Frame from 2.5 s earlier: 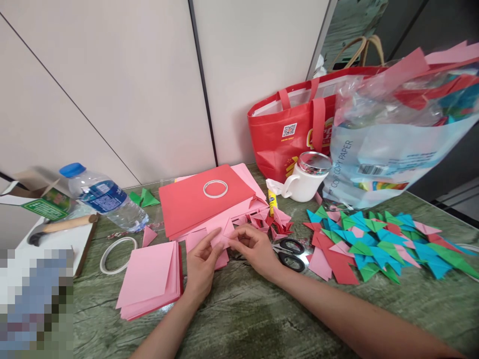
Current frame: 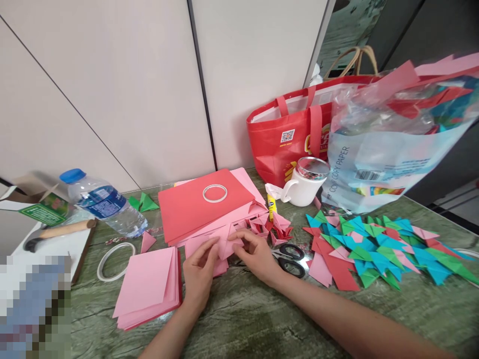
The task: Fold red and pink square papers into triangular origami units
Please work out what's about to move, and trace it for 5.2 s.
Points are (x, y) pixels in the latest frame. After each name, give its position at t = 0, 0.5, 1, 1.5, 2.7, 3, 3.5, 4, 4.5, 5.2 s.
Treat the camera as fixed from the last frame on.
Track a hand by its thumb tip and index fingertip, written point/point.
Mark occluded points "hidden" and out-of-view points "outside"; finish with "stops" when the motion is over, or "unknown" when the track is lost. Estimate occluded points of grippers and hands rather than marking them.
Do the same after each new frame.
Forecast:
left hand: (219, 247)/(219, 239) (225, 250)/(221, 238) (221, 247)/(215, 234) (223, 252)/(223, 245) (225, 253)/(225, 249) (225, 251)/(221, 244) (225, 250)/(206, 227) (225, 249)/(218, 236) (224, 249)/(219, 241) (225, 250)/(218, 241)
right hand: (234, 245)/(227, 241) (231, 248)/(226, 240) (227, 250)/(226, 245) (235, 245)/(235, 245) (229, 249)/(230, 248) (229, 248)/(235, 246) (230, 249)/(237, 232) (228, 250)/(235, 239) (227, 252)/(230, 243) (230, 246)/(228, 241)

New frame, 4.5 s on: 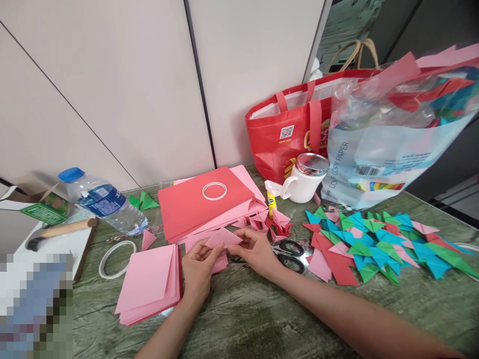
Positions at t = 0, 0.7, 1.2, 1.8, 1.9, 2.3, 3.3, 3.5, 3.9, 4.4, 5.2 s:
pink paper origami unit: (224, 238) (226, 238) (226, 237) (224, 246) (224, 244) (225, 241) (226, 244) (225, 246) (225, 245) (226, 246) (228, 249)
left hand: (223, 246)/(218, 238) (224, 247)/(217, 238) (225, 246)/(220, 243) (223, 249)/(220, 239) (223, 250)/(219, 236) (221, 249)/(223, 244) (221, 246)/(222, 246) (220, 245)/(220, 243) (225, 250)/(216, 243) (222, 252)/(216, 247) (221, 254)/(229, 251)
right hand: (227, 249)/(229, 240) (229, 243)/(228, 238) (229, 242)/(227, 237) (229, 251)/(226, 247) (229, 249)/(228, 246) (229, 249)/(230, 245) (228, 246)/(229, 242) (229, 243)/(234, 248) (229, 246)/(229, 247) (228, 244)/(232, 250) (231, 239)/(233, 243)

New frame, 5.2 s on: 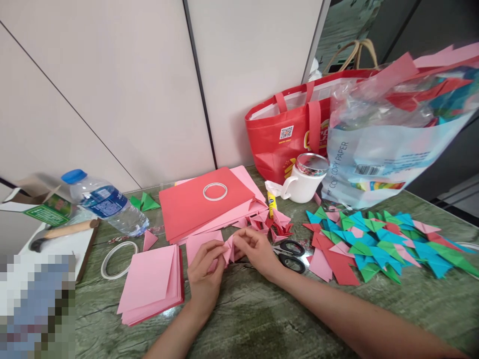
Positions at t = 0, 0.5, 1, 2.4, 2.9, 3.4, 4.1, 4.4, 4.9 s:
pink paper origami unit: (228, 249) (226, 245) (229, 246) (221, 244) (247, 216) hidden hidden hidden hidden
pink square paper sheet: (201, 242) (201, 242) (201, 242) (201, 242) (201, 242) (206, 250) stops
left hand: (222, 254)/(230, 251) (231, 253)/(227, 245) (232, 252)/(232, 254) (215, 247)/(216, 238) (213, 250)/(195, 235) (222, 268)/(216, 251) (209, 259)/(208, 251) (212, 261)/(209, 252) (214, 263)/(209, 250)
right hand: (231, 239)/(234, 243) (230, 244)/(231, 240) (234, 238)/(238, 245) (227, 246)/(229, 253) (236, 233)/(233, 237) (232, 243)/(229, 241) (226, 253)/(221, 249) (227, 257)/(222, 252) (224, 257)/(224, 250)

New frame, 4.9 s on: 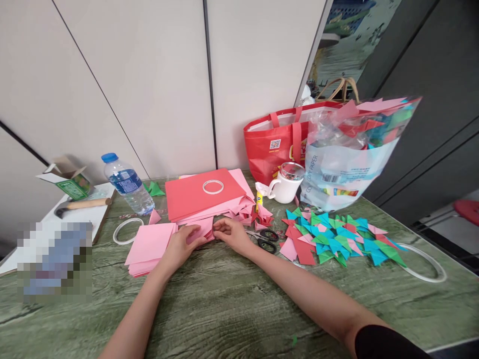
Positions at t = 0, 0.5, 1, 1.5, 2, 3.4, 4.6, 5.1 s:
pink square paper sheet: (202, 229) (201, 228) (197, 225) (194, 218) (202, 230) (205, 228) (209, 218) (208, 223)
red square paper sheet: hidden (205, 237) (204, 235) (203, 233) (229, 213) hidden hidden hidden
left hand: (205, 237)/(202, 229) (199, 234)/(206, 226) (195, 233)/(203, 216) (189, 233)/(200, 217) (208, 242)/(213, 233) (207, 237)/(208, 229) (207, 229)/(197, 212) (207, 225)/(199, 212)
right hand: (214, 234)/(214, 229) (213, 234)/(213, 233) (214, 237)/(213, 232) (213, 234)/(209, 234) (239, 211)/(238, 209) (221, 225)/(216, 224) (218, 228)/(218, 227) (216, 227)/(220, 222)

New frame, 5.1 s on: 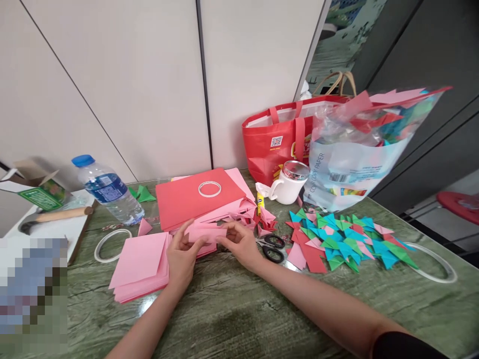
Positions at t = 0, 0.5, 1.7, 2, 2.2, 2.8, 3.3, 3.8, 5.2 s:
pink square paper sheet: (207, 233) (212, 234) (213, 237) (213, 237) (213, 237) (213, 237) (214, 239) (214, 239) (218, 239)
left hand: (206, 237)/(196, 221) (209, 237)/(205, 229) (210, 240)/(205, 228) (210, 239)/(206, 229) (210, 239)/(206, 227) (209, 238)/(207, 229) (211, 239)/(209, 229) (213, 241)/(209, 229) (210, 240)/(212, 235)

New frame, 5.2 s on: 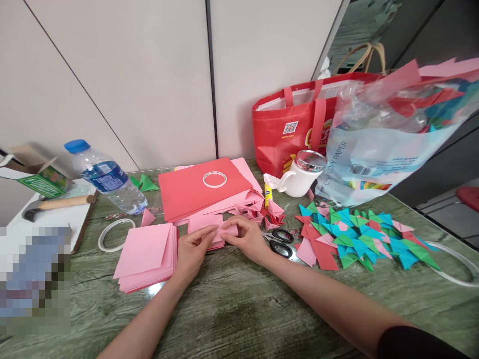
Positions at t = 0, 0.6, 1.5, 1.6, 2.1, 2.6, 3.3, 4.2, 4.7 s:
pink square paper sheet: (223, 232) (215, 228) (215, 230) (215, 230) (216, 221) (214, 228) (216, 227) (213, 232) (217, 228)
left hand: (215, 233)/(216, 227) (217, 235)/(211, 220) (217, 237)/(213, 220) (214, 235)/(211, 219) (205, 229)/(200, 221) (216, 233)/(202, 223) (207, 232)/(207, 217) (204, 229)/(207, 221) (217, 234)/(209, 217)
right hand: (222, 235)/(222, 229) (224, 232)/(220, 223) (223, 235)/(219, 226) (224, 232)/(220, 223) (229, 225)/(230, 209) (220, 241)/(218, 232) (231, 226)/(224, 230) (222, 241)/(216, 229) (223, 232)/(228, 219)

